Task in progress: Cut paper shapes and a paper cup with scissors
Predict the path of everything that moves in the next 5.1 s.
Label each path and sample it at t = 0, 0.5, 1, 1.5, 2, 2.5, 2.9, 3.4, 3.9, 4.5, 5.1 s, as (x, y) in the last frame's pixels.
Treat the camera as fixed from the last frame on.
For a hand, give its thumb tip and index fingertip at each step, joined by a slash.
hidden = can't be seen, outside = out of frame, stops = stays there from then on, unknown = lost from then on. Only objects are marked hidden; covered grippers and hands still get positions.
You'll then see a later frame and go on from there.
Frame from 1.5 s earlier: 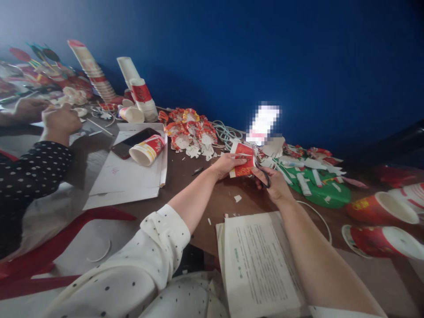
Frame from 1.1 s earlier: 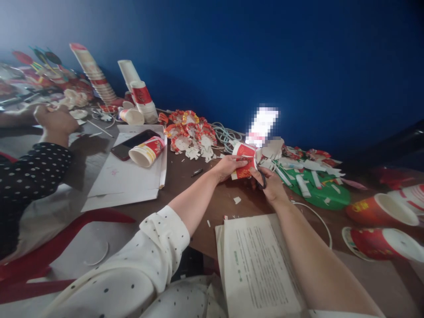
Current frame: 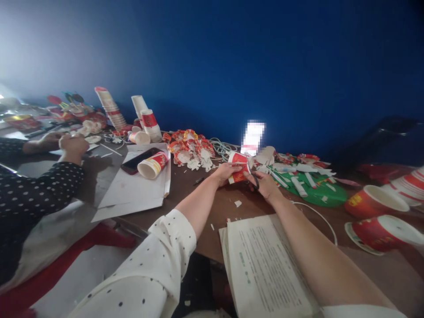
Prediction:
black-handled scissors: (254, 178) (255, 175) (254, 175) (255, 176) (271, 168) (270, 167) (268, 167) (272, 165) (270, 166) (256, 173) (258, 181)
red paper cup: (244, 163) (244, 159) (242, 160) (214, 138) stops
red and white paper cup panel: (237, 174) (235, 170) (233, 169) (232, 164) (252, 171) (248, 166) (248, 165) (240, 161) (256, 164) (227, 161) (230, 162)
left hand: (245, 168)/(244, 166) (237, 159)/(238, 159) (235, 158)/(236, 159) (229, 152)/(231, 152) (250, 170)/(247, 171) (246, 167)/(240, 170) (247, 167)/(242, 168) (239, 166)/(241, 162) (252, 177)/(255, 164) (222, 159)/(224, 160) (226, 159)/(228, 162)
right hand: (243, 173)/(248, 180) (244, 172)/(245, 175) (243, 174)/(245, 179) (244, 174)/(246, 176) (257, 168)/(259, 165) (258, 167)/(261, 164) (255, 168)/(260, 165) (252, 167)/(263, 161) (256, 167)/(259, 163) (249, 179)/(258, 175) (258, 188)/(260, 187)

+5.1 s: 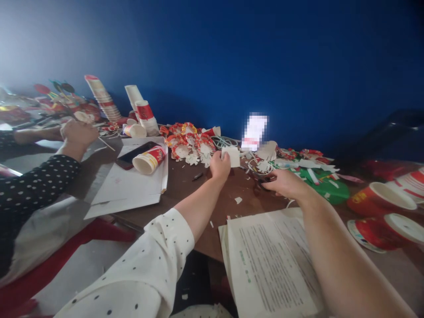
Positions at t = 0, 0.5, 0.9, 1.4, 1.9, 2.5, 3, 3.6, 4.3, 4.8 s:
black-handled scissors: (261, 178) (258, 187) stops
red and white paper cup panel: (231, 157) (237, 161) (239, 163) (239, 162) (241, 161) (243, 163) stops
white paper cutout template: (264, 166) (264, 166) (261, 166) (263, 163) (256, 151) (247, 157) (248, 157) (244, 157) stops
left hand: (226, 154)/(228, 157) (232, 157)/(233, 160) (233, 158)/(234, 161) (233, 158)/(234, 161) (236, 155)/(237, 158) (241, 153)/(244, 158) (246, 157)/(247, 161) (244, 158)/(244, 160) unknown
right hand: (259, 185)/(261, 183) (272, 167)/(270, 165) (265, 167)/(270, 163) (263, 165)/(267, 161) (260, 151)/(260, 151) (249, 158)/(254, 162) (251, 158)/(255, 162) (247, 158)/(249, 162) stops

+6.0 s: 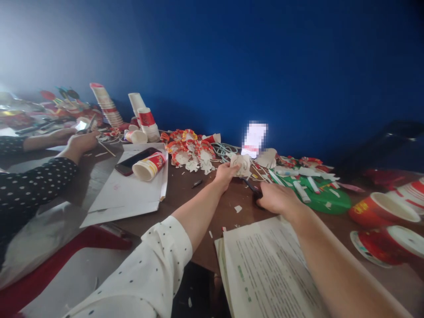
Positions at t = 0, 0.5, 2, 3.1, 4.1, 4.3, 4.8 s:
black-handled scissors: (254, 190) (256, 178) (259, 189) stops
red and white paper cup panel: (242, 169) (236, 163) (239, 167) (236, 192) stops
white paper cutout template: (240, 163) (234, 159) (237, 162) (234, 186) (231, 188) stops
left hand: (244, 164)/(240, 164) (237, 159)/(235, 159) (239, 163)/(236, 162) (233, 191)/(230, 189) (230, 200)/(233, 198) stops
right hand: (259, 200)/(259, 193) (257, 181)/(256, 177) (274, 190)/(275, 190) (247, 194)/(239, 192) (240, 198)/(233, 196) stops

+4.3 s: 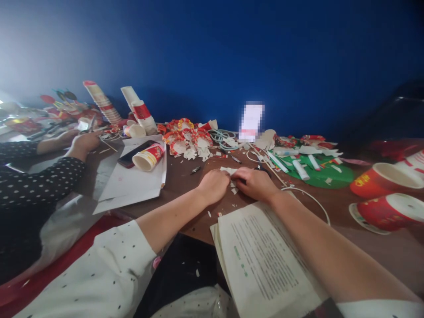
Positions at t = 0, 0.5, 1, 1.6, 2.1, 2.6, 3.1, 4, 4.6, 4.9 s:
black and gray pen: (236, 159) (236, 159) (233, 154) (238, 141) (263, 138) (262, 142) (270, 144) (237, 171) stops
left hand: (227, 181)/(228, 182) (228, 181)/(230, 180) (229, 184)/(230, 183) (229, 184)/(230, 183) (229, 183)/(230, 183) (226, 184)/(230, 182) (221, 182)/(228, 181) (223, 181)/(227, 183) (212, 167)/(223, 164) (224, 176)/(230, 176)
right hand: (237, 180)/(232, 179) (238, 178)/(233, 179) (233, 156)/(234, 154) (238, 149)/(241, 150) (266, 141)/(268, 138) (263, 146)/(266, 143) (266, 143)/(270, 142) (233, 172)/(230, 169) (229, 178)/(232, 164) (231, 177)/(234, 161)

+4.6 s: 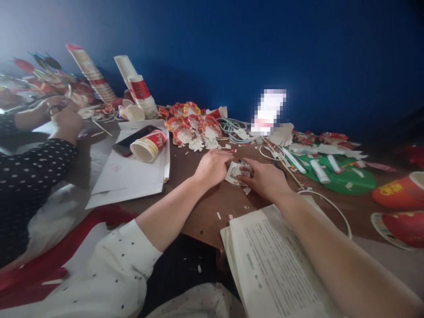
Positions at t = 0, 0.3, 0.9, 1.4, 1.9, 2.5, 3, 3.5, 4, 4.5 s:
red and white paper cup panel: (235, 174) (240, 176) (243, 175) stops
black and gray pen: (247, 167) (248, 166) (274, 149) (283, 158) (269, 162) (267, 161) stops
left hand: (222, 163)/(235, 159) (235, 174)/(241, 173) (238, 175)/(238, 174) (237, 176)/(240, 175) (238, 175)/(242, 174) stops
right hand: (240, 175)/(243, 160) (242, 174)/(247, 156) (265, 150)/(258, 154) (279, 143)/(264, 158) (252, 163)/(251, 162) (252, 163)/(250, 163) (251, 162)/(248, 164) stops

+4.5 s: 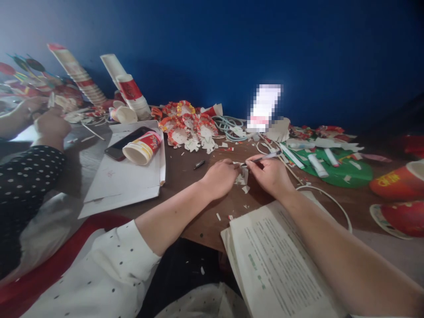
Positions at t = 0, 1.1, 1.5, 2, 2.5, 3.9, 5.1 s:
right hand: (248, 162)/(245, 164) (251, 162)/(248, 166) (251, 163)/(249, 165) (251, 164)/(249, 165) (251, 164)/(249, 166) (252, 170)/(249, 172) (251, 171)/(247, 173)

